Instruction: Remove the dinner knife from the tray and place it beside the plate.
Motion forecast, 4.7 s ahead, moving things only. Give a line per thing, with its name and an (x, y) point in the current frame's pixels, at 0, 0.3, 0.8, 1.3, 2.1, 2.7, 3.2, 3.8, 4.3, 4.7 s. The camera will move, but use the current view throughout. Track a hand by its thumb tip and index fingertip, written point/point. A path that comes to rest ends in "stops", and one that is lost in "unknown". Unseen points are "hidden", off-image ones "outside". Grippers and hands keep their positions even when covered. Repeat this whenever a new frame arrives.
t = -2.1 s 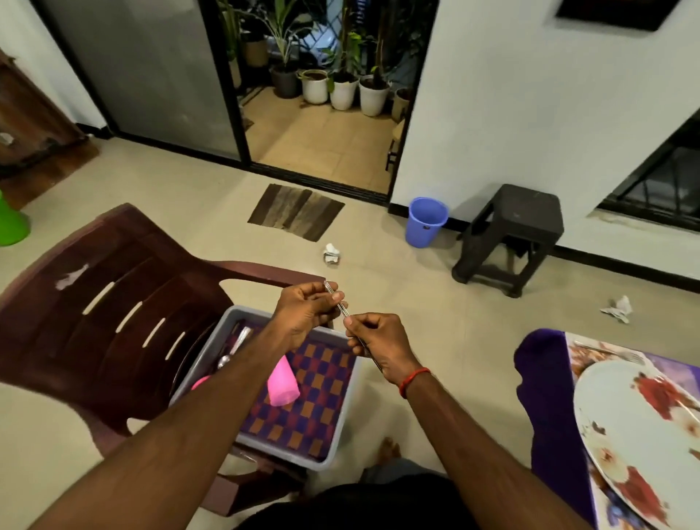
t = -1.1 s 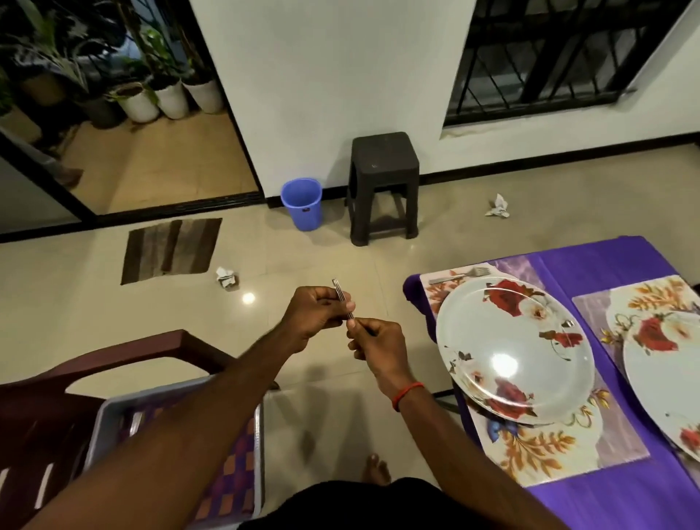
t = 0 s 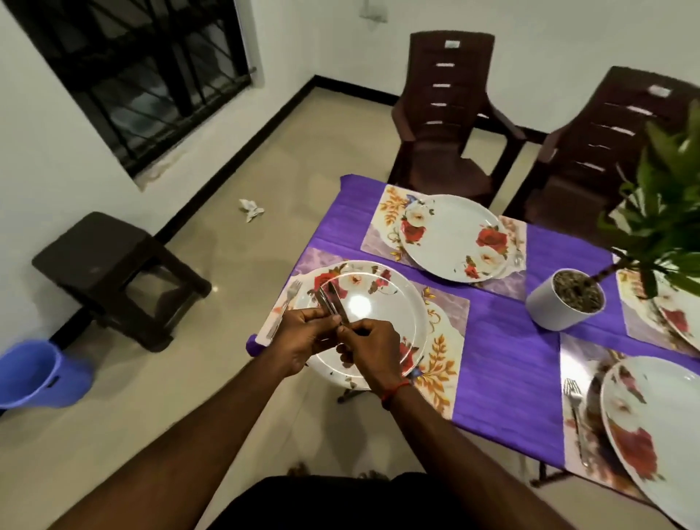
silver dinner knife: (345, 321) (368, 336) (415, 344) (419, 325) (448, 357) (456, 364) stops
silver dinner knife: (330, 317) (357, 333) (402, 354) (405, 331) (409, 329) (407, 332) (407, 332) (404, 336) (403, 332) (385, 304)
left hand: (339, 323)/(341, 319) (363, 333)/(365, 331) (404, 336)/(405, 335) (409, 317)/(408, 316) (415, 314)/(414, 310) (413, 319)/(411, 315) (413, 320)/(411, 316) (410, 321)/(408, 317) (409, 318)/(408, 314) (392, 289)/(393, 285)
right hand: (342, 326)/(341, 332) (366, 337)/(360, 342) (410, 339)/(403, 346) (413, 321)/(410, 323) (450, 343)/(453, 341) (457, 356)/(459, 359) (456, 356)/(458, 359) (453, 360)/(457, 362) (449, 338)/(457, 336) (381, 303)/(390, 291)

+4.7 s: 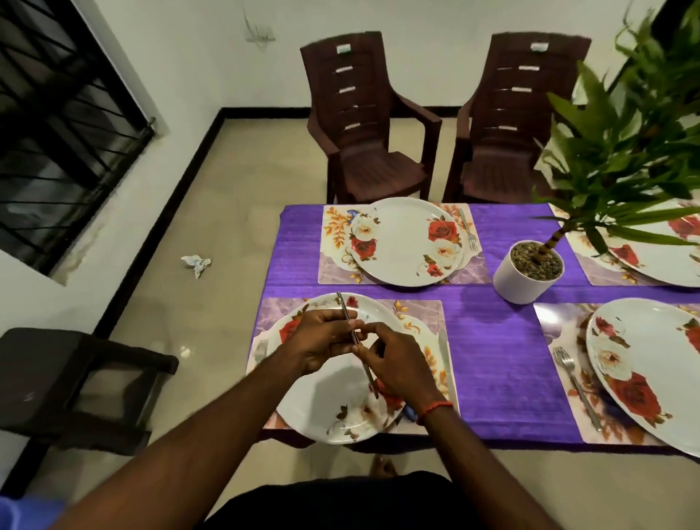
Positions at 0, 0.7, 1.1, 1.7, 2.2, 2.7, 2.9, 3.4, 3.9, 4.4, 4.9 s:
silver dinner knife: hidden hidden (127, 389) (106, 306) (100, 248) (104, 206) (123, 190) (181, 143) (221, 119) (253, 115) (312, 131)
silver dinner knife: (358, 344) (193, 389) (123, 390) (100, 313) (90, 253) (102, 216) (124, 200) (176, 143) (218, 120) (255, 118) (311, 127)
left hand: (359, 325)/(359, 319) (189, 367)/(193, 361) (121, 372)/(131, 368) (95, 298)/(104, 295) (87, 238)/(96, 238) (101, 203)/(111, 204) (123, 187)/(134, 189) (176, 131)/(185, 134) (222, 109)/(230, 113) (260, 109)/(268, 116) (321, 121)/(324, 127)
right hand: (353, 346)/(358, 328) (184, 395)/(191, 384) (109, 398)/(122, 384) (92, 308)/(105, 302) (94, 246)/(100, 245) (99, 203)/(106, 205) (117, 186)/(125, 190) (178, 138)/(182, 145) (219, 118)/(220, 121) (256, 113)/(256, 112) (314, 127)/(315, 131)

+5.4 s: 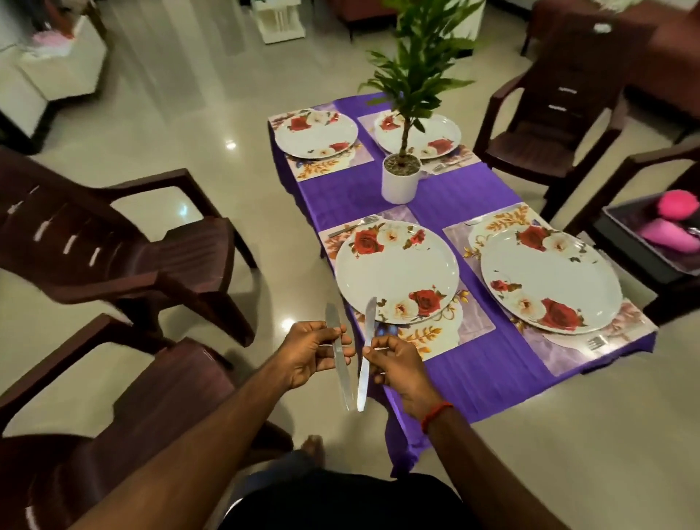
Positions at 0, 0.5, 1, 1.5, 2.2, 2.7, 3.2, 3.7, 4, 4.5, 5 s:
silver dinner knife: (366, 353) (402, 316) (420, 343) (425, 348) (428, 355) (429, 357) (427, 354) (439, 345) stops
silver dinner knife: hidden hidden hidden hidden hidden hidden hidden (386, 285) (359, 274) (334, 228) (299, 182)
silver dinner knife: (340, 356) (371, 308) (374, 297) (373, 288) (379, 289) (381, 290) (382, 292) (379, 286) (352, 275) (325, 235) (291, 191)
left hand: (338, 334)/(344, 334) (373, 288)/(381, 291) (380, 280)/(389, 285) (382, 271)/(388, 278) (388, 273)/(393, 280) (391, 274)/(398, 281) (391, 278)/(399, 283) (386, 274)/(394, 275) (358, 264)/(364, 261) (331, 217)/(335, 223) (295, 171)/(300, 178)
right hand: (364, 350)/(366, 350) (395, 317)/(401, 315) (419, 339)/(420, 338) (425, 347)/(426, 345) (425, 345)/(443, 347) (425, 347)/(443, 349) (426, 345)/(440, 348) (388, 276)/(397, 274) (353, 271)/(364, 257) (328, 229)/(335, 220) (301, 180)/(302, 189)

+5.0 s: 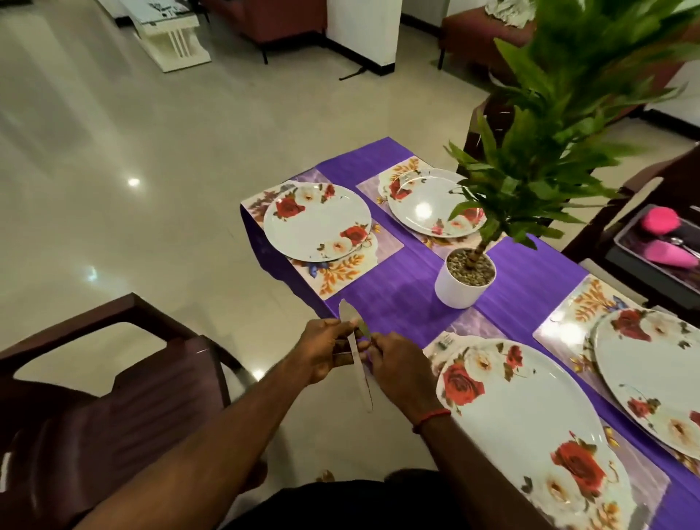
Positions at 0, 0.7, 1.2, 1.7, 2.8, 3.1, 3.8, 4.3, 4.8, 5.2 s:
silver dinner knife: (367, 341) (365, 278) (356, 267) (356, 266) (362, 274) stops
silver dinner knife: (357, 355) (332, 281) (337, 247) (325, 229) (329, 231) (328, 231) (325, 230) (319, 232) (316, 234) (313, 235)
left hand: (357, 324)/(361, 330) (334, 252)/(340, 261) (342, 221)/(347, 233) (337, 208)/(341, 218) (346, 214)/(348, 225) (345, 214)/(347, 225) (342, 212)/(344, 225) (335, 213)/(337, 227) (332, 213)/(334, 227) (323, 216)/(330, 225)
right hand: (373, 339)/(373, 348) (365, 275)/(360, 276) (360, 261)/(363, 259) (353, 262)/(356, 264) (358, 270)/(362, 279) (357, 270)/(363, 280) (357, 270)/(361, 280) (355, 270)/(359, 281) (354, 268)/(355, 279) (351, 253)/(358, 258)

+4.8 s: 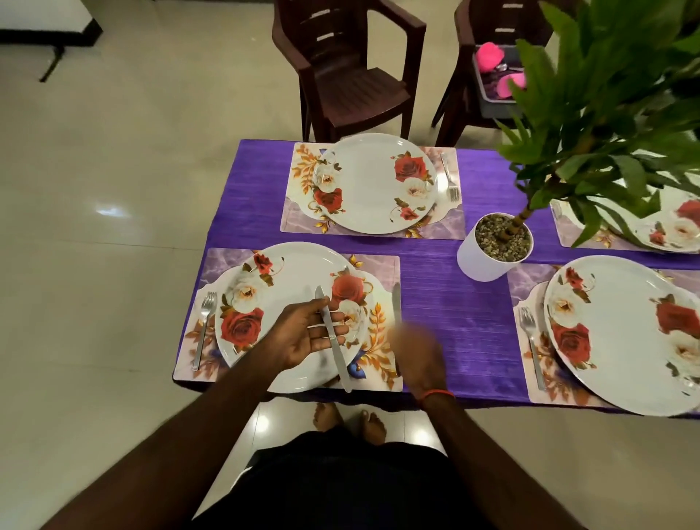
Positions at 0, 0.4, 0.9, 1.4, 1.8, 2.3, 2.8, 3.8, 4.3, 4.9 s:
silver dinner knife: (334, 340) (334, 345) (289, 338) (163, 330) (38, 328) outside outside (51, 86) (135, 43) (212, 33)
left hand: (328, 302)/(339, 310) (324, 315)/(336, 315) (277, 324)/(287, 302) (152, 306)/(160, 296) (20, 326)/(38, 316) outside outside (51, 66)/(60, 78) (140, 24)/(145, 34) (222, 21)/(226, 30)
right hand: (393, 328)/(399, 335) (388, 322)/(391, 316) (277, 330)/(278, 328) (162, 318)/(159, 326) (26, 314)/(27, 319) outside outside (45, 73)/(48, 75) (134, 31)/(136, 35) (214, 23)/(216, 20)

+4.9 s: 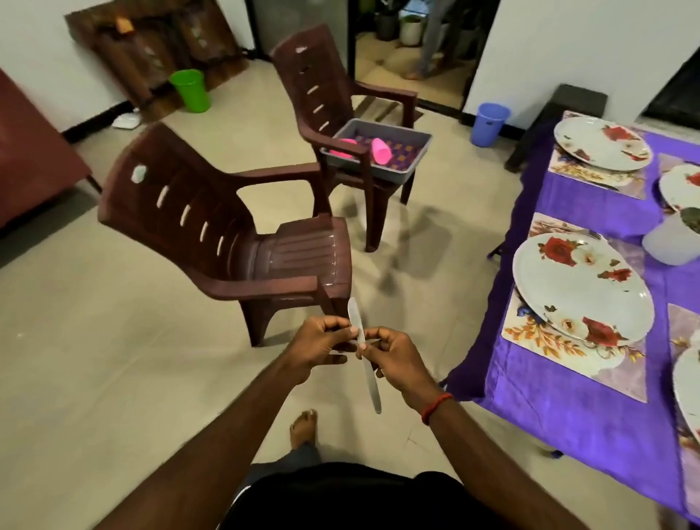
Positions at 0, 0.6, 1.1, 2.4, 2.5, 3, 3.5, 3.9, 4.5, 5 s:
silver dinner knife: (365, 355) (392, 285) (468, 255) (588, 259) (586, 269) (573, 323) (561, 342) (563, 345) (562, 345) (561, 334)
left hand: (358, 330)/(358, 334) (397, 271)/(400, 273) (478, 243)/(469, 249) (607, 265)/(597, 271) (606, 268)/(597, 275) (604, 285)/(594, 289) (598, 289)/(588, 292) (601, 290)/(594, 293) (601, 285)/(592, 289) (627, 276)/(627, 282)
right hand: (362, 343)/(356, 337) (397, 280)/(392, 279) (470, 252)/(478, 253) (574, 272)/(568, 276) (571, 280)/(565, 286) (557, 334)/(547, 330) (558, 353)/(544, 352) (561, 355)/(548, 358) (560, 357)/(548, 360) (594, 319)/(601, 334)

